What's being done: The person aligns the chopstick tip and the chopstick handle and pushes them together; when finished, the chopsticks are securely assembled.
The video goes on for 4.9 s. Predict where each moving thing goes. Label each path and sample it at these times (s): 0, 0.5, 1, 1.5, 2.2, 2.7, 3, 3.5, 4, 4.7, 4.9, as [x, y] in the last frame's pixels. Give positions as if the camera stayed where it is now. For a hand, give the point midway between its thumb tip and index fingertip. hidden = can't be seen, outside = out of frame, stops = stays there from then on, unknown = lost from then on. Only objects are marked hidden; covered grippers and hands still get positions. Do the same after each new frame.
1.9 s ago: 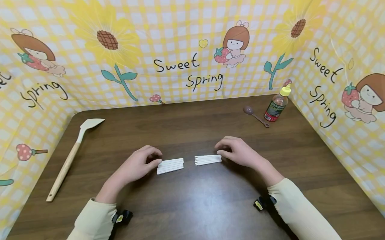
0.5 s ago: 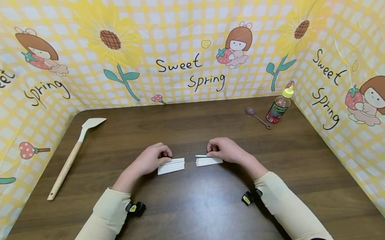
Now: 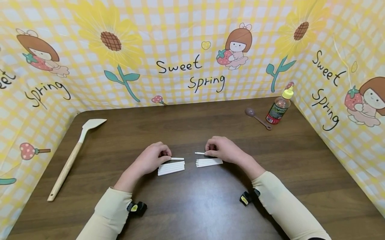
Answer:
white chopstick handle: [172, 159] [172, 158] [171, 151] [171, 151] [178, 151] [181, 151] stops
white chopstick tip: [205, 153] [204, 154] [205, 144] [203, 146] [196, 149] [196, 150] stops
left hand: [165, 157] [165, 158] [164, 151] [167, 150] [174, 151] [176, 152] stops
right hand: [200, 153] [199, 154] [199, 144] [195, 147] [189, 150] stops

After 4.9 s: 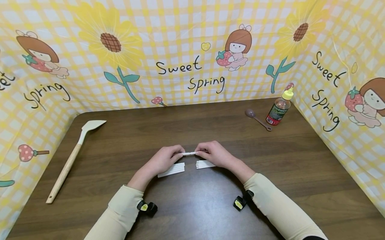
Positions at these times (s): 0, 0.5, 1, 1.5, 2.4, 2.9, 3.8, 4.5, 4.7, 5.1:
white chopstick handle: [183, 154] [183, 154] [183, 154] [183, 154] [184, 154] [182, 154] [179, 150] [165, 142] [162, 141] [158, 140]
white chopstick tip: [194, 153] [194, 153] [194, 153] [194, 153] [194, 154] [194, 153] [196, 147] [182, 135] [180, 133] [174, 131]
left hand: [178, 155] [178, 154] [178, 154] [178, 155] [179, 155] [177, 154] [172, 151] [158, 143] [155, 142] [151, 141]
right hand: [189, 154] [189, 154] [189, 154] [189, 154] [189, 154] [189, 154] [190, 147] [195, 143] stops

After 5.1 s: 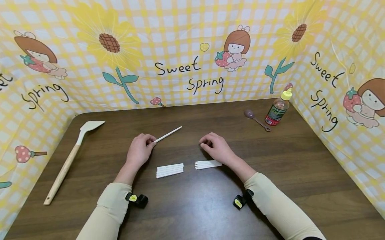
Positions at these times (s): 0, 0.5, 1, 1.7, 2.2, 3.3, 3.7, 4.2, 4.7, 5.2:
white chopstick handle: [170, 165] [170, 165] [170, 165] [170, 165] [172, 164] [172, 161] [171, 159] [171, 156] [168, 148] [170, 148]
white chopstick tip: [208, 161] [208, 161] [208, 161] [208, 161] [205, 161] [205, 157] [205, 157] [206, 150] [206, 147] [205, 146]
left hand: [150, 142] [147, 141] [152, 142] [165, 161] [165, 162] [165, 160] [164, 160] [164, 156] [164, 149] [166, 149]
right hand: [194, 144] [194, 144] [197, 148] [200, 158] [200, 159] [199, 157] [200, 157] [200, 150] [199, 147] [197, 148]

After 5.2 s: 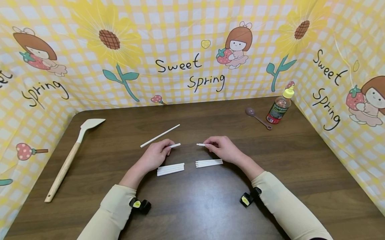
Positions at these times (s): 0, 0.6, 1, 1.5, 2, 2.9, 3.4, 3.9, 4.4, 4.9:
white chopstick handle: [171, 147] [176, 148] [179, 148] [181, 149] stops
white chopstick tip: [206, 145] [201, 146] [199, 147] [198, 148] stops
left hand: [167, 147] [172, 148] [174, 148] [176, 150] stops
right hand: [198, 146] [193, 147] [193, 147] [192, 148] stops

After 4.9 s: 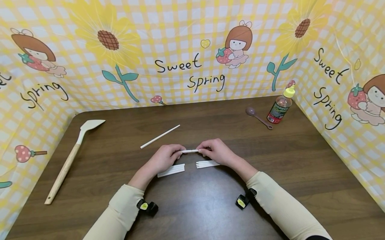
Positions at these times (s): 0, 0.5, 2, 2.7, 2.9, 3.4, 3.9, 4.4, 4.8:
white chopstick handle: [182, 151] [182, 151] [182, 151] [180, 151] [181, 151] [177, 148] [172, 143] [166, 141] [163, 140]
white chopstick tip: [197, 151] [197, 151] [197, 151] [197, 150] [197, 150] [199, 142] [190, 135] [183, 132] [179, 132]
left hand: [178, 152] [178, 153] [179, 152] [176, 151] [176, 152] [173, 148] [163, 144] [157, 143] [154, 142]
right hand: [191, 151] [192, 151] [191, 151] [190, 150] [191, 151] [194, 141] stops

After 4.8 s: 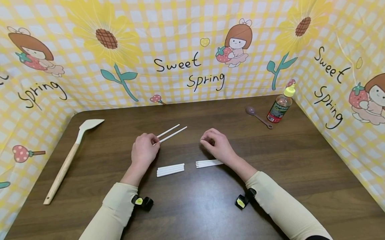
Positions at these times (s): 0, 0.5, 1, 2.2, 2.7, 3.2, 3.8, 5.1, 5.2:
white chopstick handle: [171, 166] [171, 166] [171, 166] [175, 161] [175, 161] [175, 155] [172, 149] [176, 152] [177, 152]
white chopstick tip: [208, 161] [208, 161] [208, 161] [204, 157] [203, 155] [203, 149] stops
left hand: [153, 142] [169, 148] [172, 159] [169, 160] [168, 160] [169, 155] [169, 149] [172, 152] [173, 152]
right hand: [194, 141] [194, 147] [197, 156] [197, 157] [197, 155] [197, 150] stops

